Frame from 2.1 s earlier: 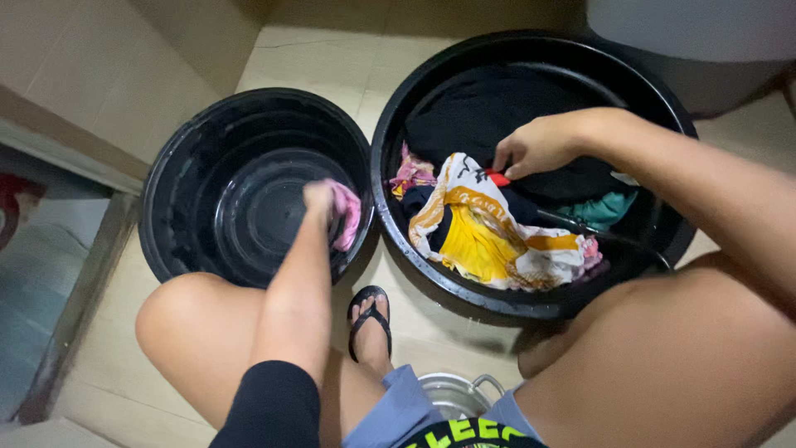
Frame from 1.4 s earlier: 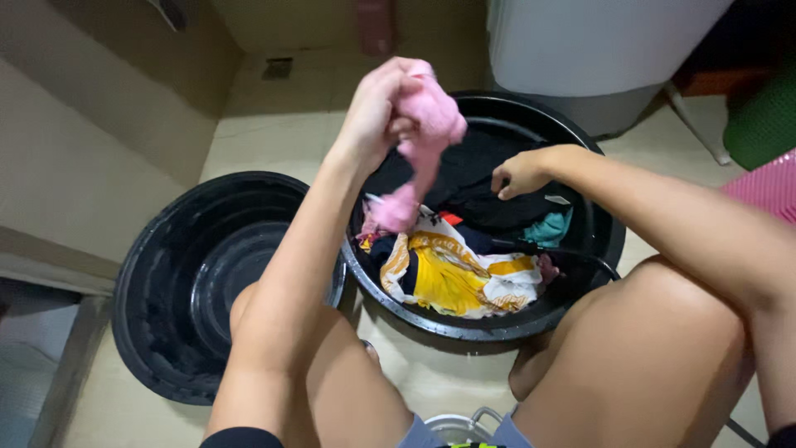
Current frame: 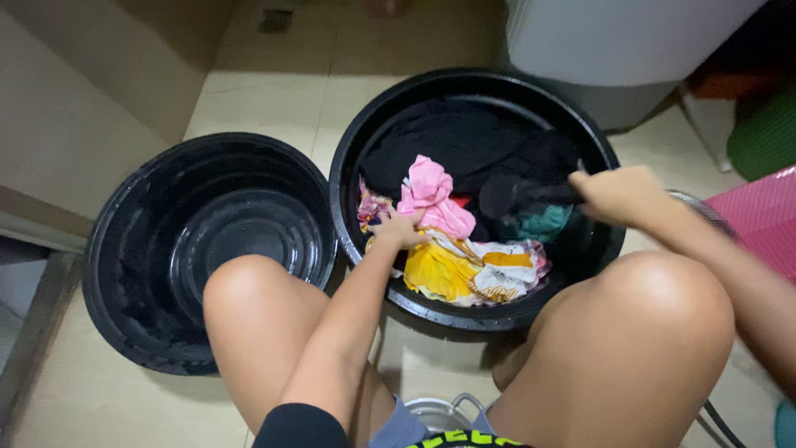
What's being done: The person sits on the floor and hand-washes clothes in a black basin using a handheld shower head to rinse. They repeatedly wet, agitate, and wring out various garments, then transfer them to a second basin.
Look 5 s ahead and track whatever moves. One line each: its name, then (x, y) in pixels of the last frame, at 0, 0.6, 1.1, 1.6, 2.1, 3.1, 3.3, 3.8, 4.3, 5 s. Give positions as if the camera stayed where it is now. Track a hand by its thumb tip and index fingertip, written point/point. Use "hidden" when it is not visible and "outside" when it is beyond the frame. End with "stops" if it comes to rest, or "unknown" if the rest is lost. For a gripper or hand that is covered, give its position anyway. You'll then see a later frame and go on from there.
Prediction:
smaller black basin: (209, 249) (209, 249) (209, 249) (214, 256) (189, 252) (155, 218) (153, 199) (184, 180) (177, 183) (205, 241)
black handheld shower head: (516, 195) (386, 102) (197, 135) (112, 170) (63, 179) (248, 93) (254, 84) (276, 71) (300, 82) (319, 107)
left hand: (429, 241)/(422, 213) (398, 130)/(404, 128) (235, 189)/(245, 190) (168, 365)/(135, 375) (131, 341)/(107, 348) (138, 260)/(106, 251) (156, 263)/(134, 248) (183, 263)/(159, 241) (157, 272)/(138, 259) (163, 350)/(141, 364)
right hand: (585, 206)/(583, 189) (477, 146)/(480, 129) (311, 174)/(300, 152) (235, 211)/(244, 208) (200, 220)/(209, 216) (336, 148)/(346, 148) (339, 137)/(354, 140) (357, 123)/(373, 125) (381, 132)/(395, 132) (398, 144)/(419, 144)

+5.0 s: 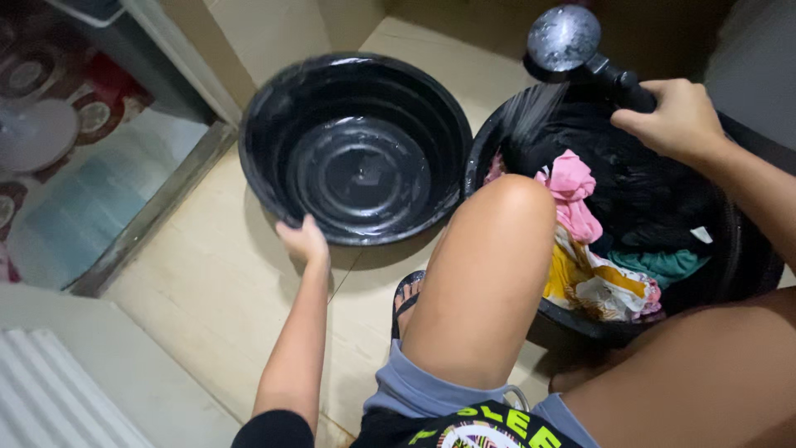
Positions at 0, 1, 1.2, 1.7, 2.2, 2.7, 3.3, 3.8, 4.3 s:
black handheld shower head: (576, 52) (771, 84) (791, 70) (784, 65) outside outside (709, 136) (661, 120) (650, 113)
plain pink garment: (571, 193) (571, 193) (571, 193) (571, 193) (571, 193) (572, 233) (586, 246) (574, 245) (582, 238)
yellow and white printed garment: (587, 280) (587, 280) (587, 280) (587, 280) (587, 280) (587, 280) (551, 265) (573, 268) (580, 272)
large black garment: (634, 193) (663, 151) (683, 155) (710, 138) (756, 100) outside stops
left hand: (309, 217)/(288, 221) (589, 180)/(598, 158) (600, 164)/(600, 137) (626, 157)/(615, 133) (676, 129)/(659, 111) (579, 218)/(574, 172) (597, 242)/(567, 219) (541, 268)/(530, 235) (546, 242)/(527, 204)
right hand: (620, 117)/(638, 126) outside outside outside outside outside (768, 195)/(779, 219) (717, 171)/(708, 181) (709, 157)/(697, 167)

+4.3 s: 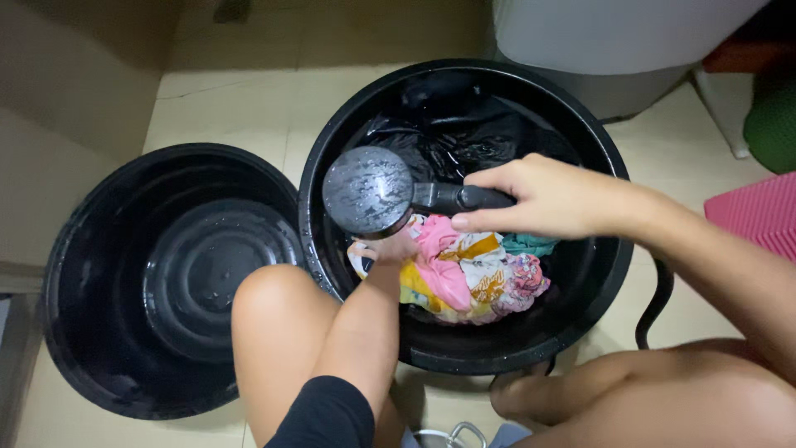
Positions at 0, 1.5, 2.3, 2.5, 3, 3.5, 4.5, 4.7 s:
black handheld shower head: (388, 192) (532, 199) (487, 174) (464, 181) (446, 189) (489, 169) (511, 205) (522, 201)
plain pink garment: (440, 261) (455, 268) (461, 312) (461, 312) (461, 312) (455, 287) (408, 226) (408, 226)
yellow and white printed garment: (463, 276) (405, 259) (435, 253) (428, 260) (443, 266) (427, 267) (390, 239) (390, 239)
pink patterned garment: (524, 279) (524, 279) (524, 279) (524, 279) (524, 279) (524, 279) (483, 282) (482, 281)
left hand: (422, 261)/(391, 229) (495, 296)/(491, 263) (442, 197)/(431, 190) (426, 223)/(400, 205) (438, 252)/(417, 226) (440, 224)/(420, 211) (458, 292)/(462, 243) (460, 273)/(461, 245)
right hand: (455, 226)/(463, 216) (614, 247)/(614, 233) (571, 237)/(577, 232) (542, 242)/(549, 231) (524, 233)/(525, 226) (557, 221)/(573, 224) (592, 249)/(594, 235) (595, 243)/(605, 237)

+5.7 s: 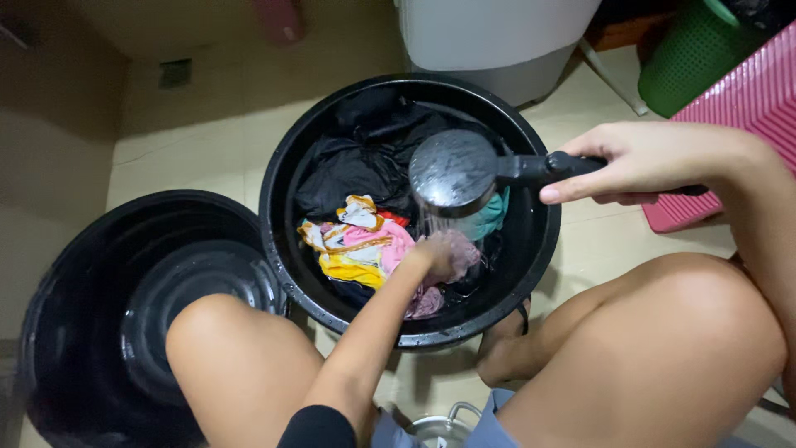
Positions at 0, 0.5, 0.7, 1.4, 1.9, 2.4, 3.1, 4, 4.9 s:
black handheld shower head: (471, 172) (465, 188) (461, 169) (427, 54) (365, 63) (390, 88) (399, 77) (438, 66) (426, 69)
yellow and white printed garment: (348, 251) (348, 251) (348, 251) (348, 251) (348, 251) (348, 251) (398, 271) (410, 270) (410, 270)
pink patterned garment: (450, 259) (438, 288) (444, 284) (445, 306) (457, 280) stops
large black garment: (367, 168) (367, 168) (367, 168) (367, 168) (367, 168) (367, 168) (367, 168) (391, 206) (374, 225)
navy garment with white trim: hidden hidden hidden hidden hidden hidden (318, 166) (318, 166) (365, 143)
dark garment with red trim: (396, 219) (396, 219) (396, 219) (396, 219) (396, 219) (396, 219) (341, 253) hidden hidden
left hand: (446, 269)/(453, 243) (462, 257)/(461, 239) (468, 257)/(464, 245) (457, 282)/(453, 283) (371, 175)/(364, 169) (359, 196)/(337, 180) (380, 235)/(363, 237) (381, 199)/(348, 169) (346, 210)/(351, 215)
right hand: (541, 204)/(558, 199) (538, 209)/(552, 208) (543, 194)/(554, 197) (488, 117)/(503, 121) (439, 124)/(454, 136) (456, 137)/(469, 151) (464, 132)/(487, 151) (494, 122)/(519, 144) (479, 120)/(504, 141)

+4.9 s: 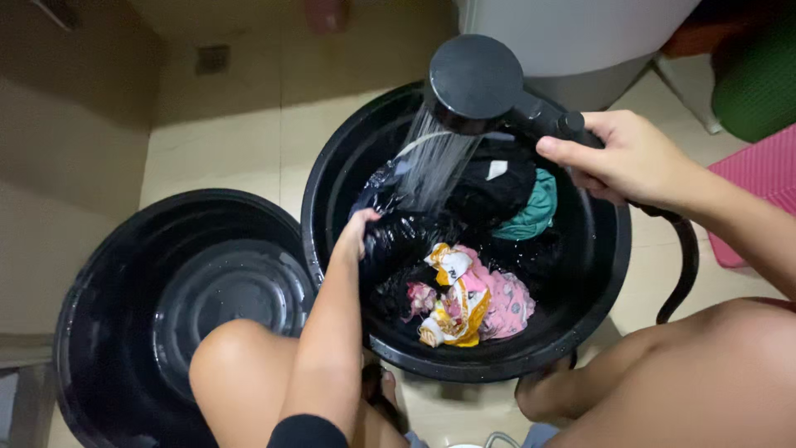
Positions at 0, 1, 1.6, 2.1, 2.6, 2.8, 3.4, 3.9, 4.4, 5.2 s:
black handheld shower head: (491, 87) (504, 90) (510, 69) (534, 78) (539, 88) (532, 104) (535, 125) (517, 133) (501, 115) (533, 123)
plain pink garment: (475, 274) (475, 274) (475, 274) (475, 274) (475, 274) (475, 274) (475, 274) (470, 255) (496, 295) (527, 173)
yellow and white printed garment: (455, 301) (455, 301) (455, 301) (455, 301) (455, 301) (455, 301) (455, 301) (450, 290) (481, 284) (529, 160)
teal garment: (530, 209) (530, 209) (530, 209) (530, 209) (503, 212) (505, 244) (523, 214) (529, 230) stops
large black garment: (410, 236) (410, 198) (380, 194) (395, 201) stops
navy garment with white trim: (417, 159) (442, 139) (464, 129) stops
left hand: (379, 215)/(383, 220) (451, 204)/(459, 170) (423, 186)/(404, 154) (426, 155)/(414, 141) (493, 233)/(482, 225) (482, 259)/(477, 257) (500, 224)/(507, 203) (434, 285)/(462, 250) (460, 254)/(457, 247) (481, 262)/(480, 211)
right hand: (546, 147)/(570, 170) (555, 142)/(556, 156) (560, 134)/(572, 156) (584, 141)/(595, 159) (588, 145)/(602, 165) (584, 157)/(591, 172) (606, 181)/(608, 183) (574, 182)/(590, 189) (564, 175)/(589, 190) (589, 177)/(594, 176)

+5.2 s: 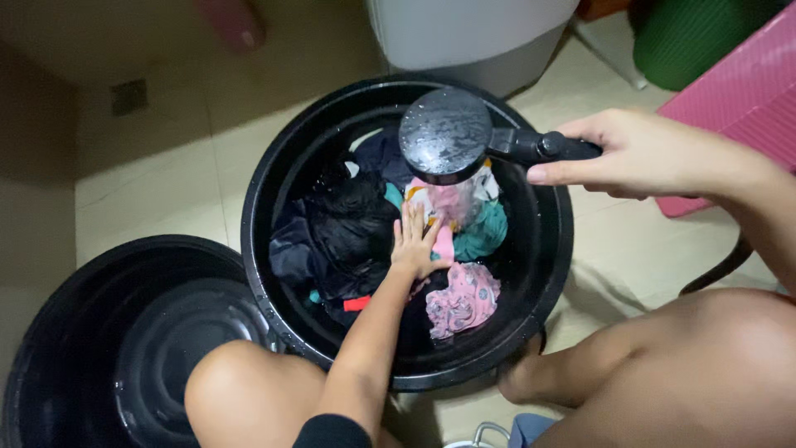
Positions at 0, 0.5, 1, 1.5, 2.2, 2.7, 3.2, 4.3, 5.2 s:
black handheld shower head: (463, 137) (416, 194) (376, 241) (366, 252) (445, 201) (474, 204) (452, 160) (413, 178) (451, 186)
pink patterned garment: (463, 300) (463, 300) (463, 300) (463, 300) (472, 293) (476, 287) (481, 288) (480, 348) (468, 316)
dark garment with red trim: (363, 305) (363, 305) (382, 321) (408, 312) (380, 300) stops
left hand: (450, 266)/(439, 216) (453, 258)/(446, 219) (440, 334)/(438, 282) (420, 320)/(436, 272) (480, 305)/(482, 270) (487, 293)/(491, 252) (490, 262)/(474, 269) (486, 348)/(457, 313) (463, 334)/(444, 296)
right hand: (526, 184)/(532, 179) (496, 227)/(499, 218) (464, 264)/(460, 253) (470, 269)/(471, 260) (527, 242)/(544, 234) (566, 240)/(578, 231) (538, 205)/(539, 182) (497, 214)/(487, 180) (461, 197)/(458, 170)

